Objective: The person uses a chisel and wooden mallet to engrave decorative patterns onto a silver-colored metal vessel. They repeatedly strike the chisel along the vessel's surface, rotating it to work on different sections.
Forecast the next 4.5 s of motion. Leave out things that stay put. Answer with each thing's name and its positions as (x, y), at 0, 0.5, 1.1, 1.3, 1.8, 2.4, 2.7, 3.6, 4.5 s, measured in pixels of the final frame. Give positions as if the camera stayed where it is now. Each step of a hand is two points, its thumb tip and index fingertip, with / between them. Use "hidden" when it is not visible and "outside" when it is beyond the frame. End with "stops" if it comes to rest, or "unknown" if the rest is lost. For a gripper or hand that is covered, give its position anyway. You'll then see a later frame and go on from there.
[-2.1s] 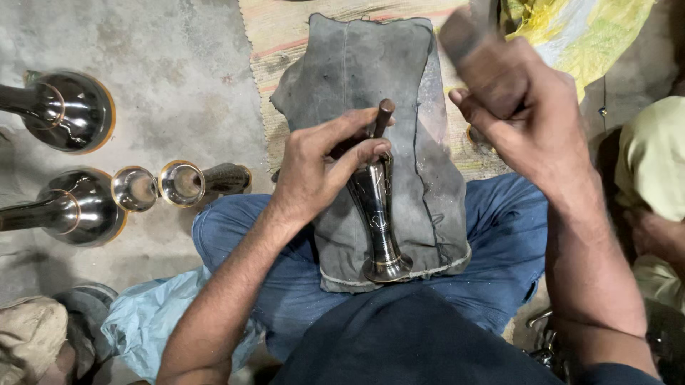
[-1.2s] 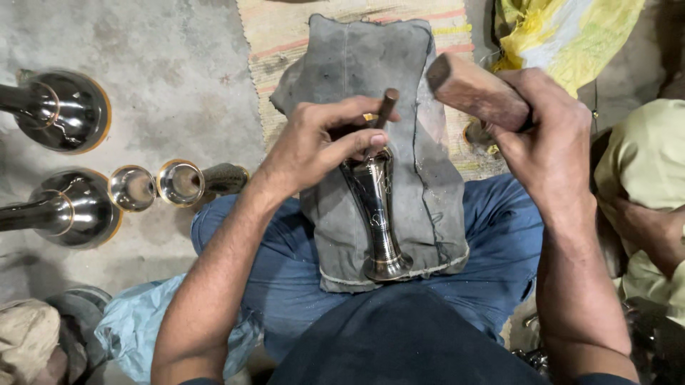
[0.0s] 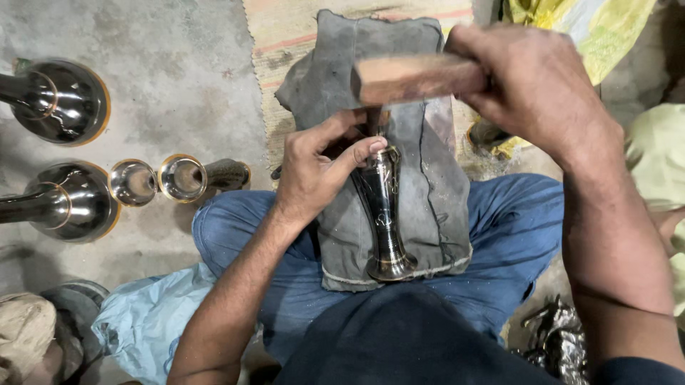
metal chisel: (376, 123) (371, 141) (291, 112) (310, 119) (416, 107) (425, 113) (401, 104) (416, 127) (389, 117)
wooden block mallet: (428, 79) (440, 104) (384, 132) (394, 114) (479, 80) (504, 73) (480, 36) (502, 86) (474, 90)
left hand: (376, 146)/(370, 119) (380, 156)/(380, 128) (308, 123)/(302, 100) (328, 131)/(322, 109) (418, 136)/(413, 101) (422, 140)/(417, 107) (409, 129)/(395, 101) (411, 149)/(413, 115) (389, 139)/(399, 110)
right hand: (465, 88)/(468, 53) (484, 111)/(492, 79) (378, 178)/(398, 94) (383, 175)/(392, 110) (478, 126)/(500, 86) (502, 117)/(522, 88) (486, 88)/(500, 53) (507, 124)/(520, 97) (492, 119)/(502, 79)

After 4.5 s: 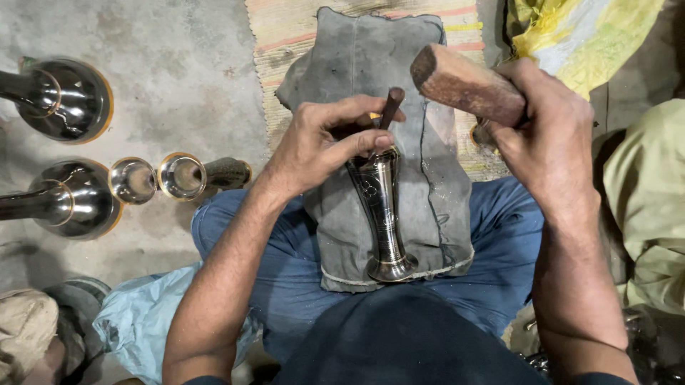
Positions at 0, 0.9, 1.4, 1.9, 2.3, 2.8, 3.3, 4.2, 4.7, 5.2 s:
metal chisel: (386, 115) (369, 109) (366, 119) (388, 144) (390, 148) (372, 129) (367, 130) (336, 156) (323, 147) (359, 122)
wooden block mallet: (474, 88) (444, 18) (423, 68) (489, 107) (467, 145) (470, 78) (414, 86) (375, 102) (385, 100) (393, 117)
left hand: (387, 137)/(397, 108) (373, 133)/(373, 108) (373, 139)/(362, 116) (381, 163)/(392, 133) (377, 165)/(390, 141) (366, 152)/(376, 123) (366, 152)/(363, 124) (352, 164)/(352, 147) (323, 159)/(324, 143) (373, 141)/(366, 113)
right hand: (493, 117)/(502, 76) (473, 74)/(480, 36) (460, 77)/(461, 40) (490, 114)/(506, 85) (501, 122)/(507, 105) (476, 107)/(481, 71) (454, 96)/(453, 49) (421, 85)/(413, 50) (410, 129)/(420, 70) (397, 175)/(387, 104)

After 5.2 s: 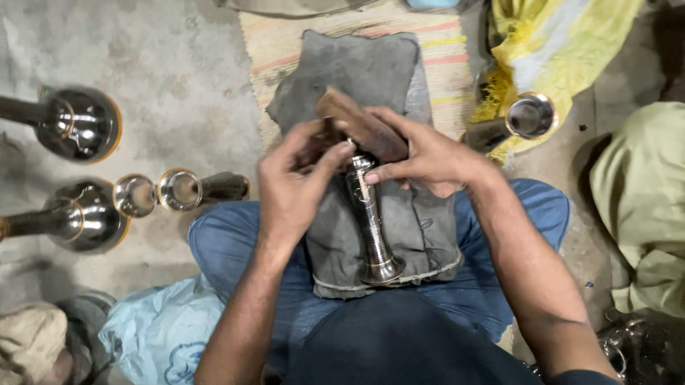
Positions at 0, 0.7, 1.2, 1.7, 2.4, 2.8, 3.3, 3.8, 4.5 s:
metal chisel: (330, 133) (398, 120) (375, 116) (364, 118) (386, 145) (361, 130) (364, 129) (358, 129) (327, 137)
wooden block mallet: (367, 127) (471, 77) (431, 84) (426, 71) (489, 106) (448, 119) (472, 70) (430, 69) (364, 77)
left hand: (343, 149)/(336, 124) (396, 142)/(394, 111) (381, 139)/(369, 114) (372, 139)/(358, 111) (377, 165)/(382, 135) (361, 150)/(366, 127) (359, 150)/(368, 128) (358, 154)/(359, 128) (337, 155)/(331, 133)
right hand: (373, 181)/(363, 115) (468, 115)/(473, 89) (458, 107)/(464, 74) (452, 91)/(457, 61) (476, 143)/(479, 135) (474, 132)/(483, 109) (446, 112)/(469, 79) (434, 108)/(445, 90) (396, 90)/(390, 52)

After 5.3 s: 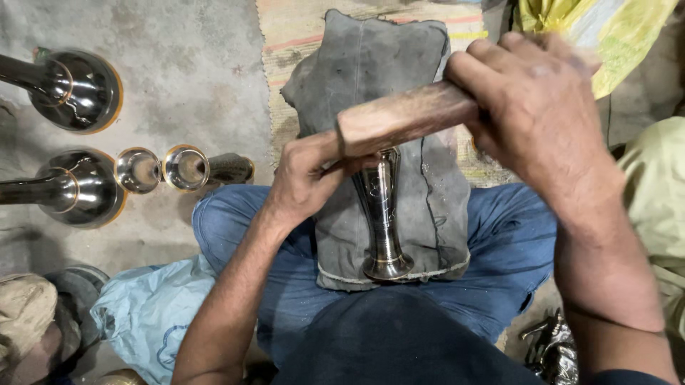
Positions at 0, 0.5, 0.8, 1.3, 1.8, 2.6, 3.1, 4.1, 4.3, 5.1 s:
metal chisel: (355, 157) (333, 111) (411, 102) (427, 100) (429, 107) (426, 132) (410, 106) (384, 104) (382, 105) (402, 136)
wooden block mallet: (415, 114) (399, 105) (463, 78) (526, 56) (520, 61) (522, 106) (503, 97) (452, 49) (451, 38) (501, 91)
left hand: (358, 163)/(370, 141) (349, 128)/(342, 103) (415, 128)/(410, 93) (426, 125)/(422, 92) (423, 133)/(419, 99) (414, 158)/(419, 124) (405, 131)/(410, 102) (392, 130)/(377, 100) (391, 128)/(376, 98) (388, 159)/(392, 127)
right hand: (465, 107)/(470, 79) (392, 170)/(388, 92) (444, 132)/(470, 88) (491, 104)/(512, 76) (497, 115)/(511, 86) (497, 132)/(511, 115) (502, 128)/(523, 98) (474, 81)/(491, 54) (475, 78)/(487, 47) (492, 117)/(509, 94)

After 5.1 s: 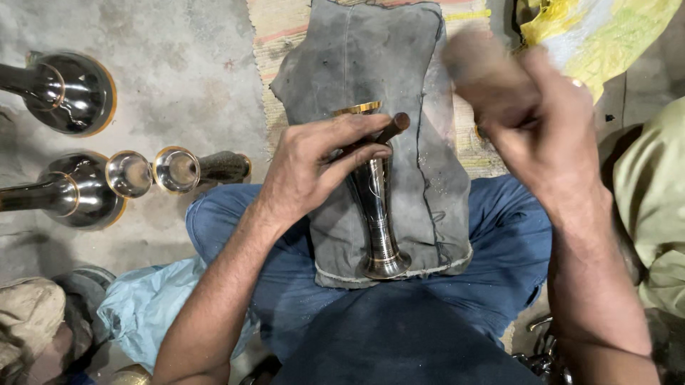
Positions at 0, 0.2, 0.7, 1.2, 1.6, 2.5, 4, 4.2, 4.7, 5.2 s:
metal chisel: (387, 133) (367, 115) (376, 125) (358, 112) (343, 102) (341, 156) (419, 101) (415, 100) (386, 98) (378, 107)
wooden block mallet: (492, 80) (477, 99) (495, 94) (421, 69) (405, 13) (405, 112) (531, 32) (517, 36) (450, 64) (473, 44)
left hand: (373, 158)/(377, 124) (365, 141)/(373, 115) (363, 151)/(377, 121) (357, 136)/(356, 109) (347, 128)/(347, 101) (345, 158)/(348, 137) (414, 130)/(410, 96) (410, 131)/(407, 97) (392, 121)/(380, 96) (381, 134)/(370, 102)
right hand: (484, 110)/(501, 84) (502, 120)/(514, 85) (488, 119)/(501, 84) (461, 95)/(473, 60) (422, 72)/(419, 25) (454, 95)/(455, 62) (503, 102)/(517, 77) (497, 108)/(515, 71) (479, 91)/(493, 54) (477, 79)/(505, 59)

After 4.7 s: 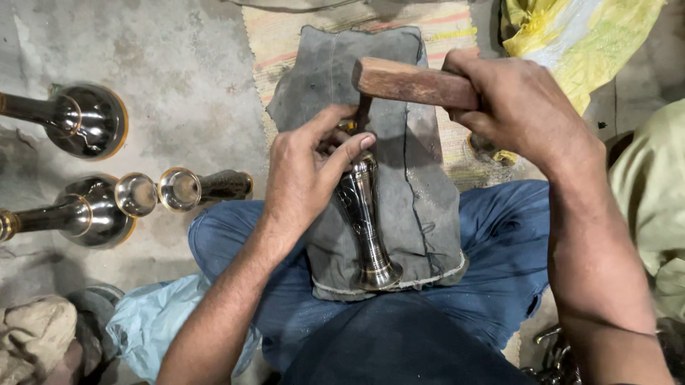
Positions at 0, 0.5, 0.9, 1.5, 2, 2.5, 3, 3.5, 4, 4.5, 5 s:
metal chisel: (362, 118) (355, 126) (367, 131) (382, 140) (365, 127) (359, 131) (333, 121) (338, 127) (345, 160) (301, 124) (365, 111)
wooden block mallet: (422, 84) (439, 67) (464, 67) (475, 96) (445, 111) (421, 102) (382, 73) (402, 39) (421, 99) (364, 123) (439, 96)
left hand: (368, 139)/(357, 116) (358, 151)/(348, 122) (367, 155)/(360, 123) (376, 165)/(376, 132) (357, 152)/(362, 121) (356, 155)/(354, 122) (338, 144)/(335, 130) (342, 151)/(332, 126) (341, 179)/(349, 153) (315, 142)/(308, 121) (377, 136)/(363, 109)
right hand: (451, 108)/(459, 75) (446, 97)/(469, 79) (461, 111)/(482, 82) (453, 133)/(470, 105) (458, 137)/(466, 99) (449, 127)/(459, 93) (414, 84)/(415, 53) (430, 97)/(424, 59) (433, 105)/(439, 80) (364, 182)/(358, 119) (451, 144)/(459, 100)

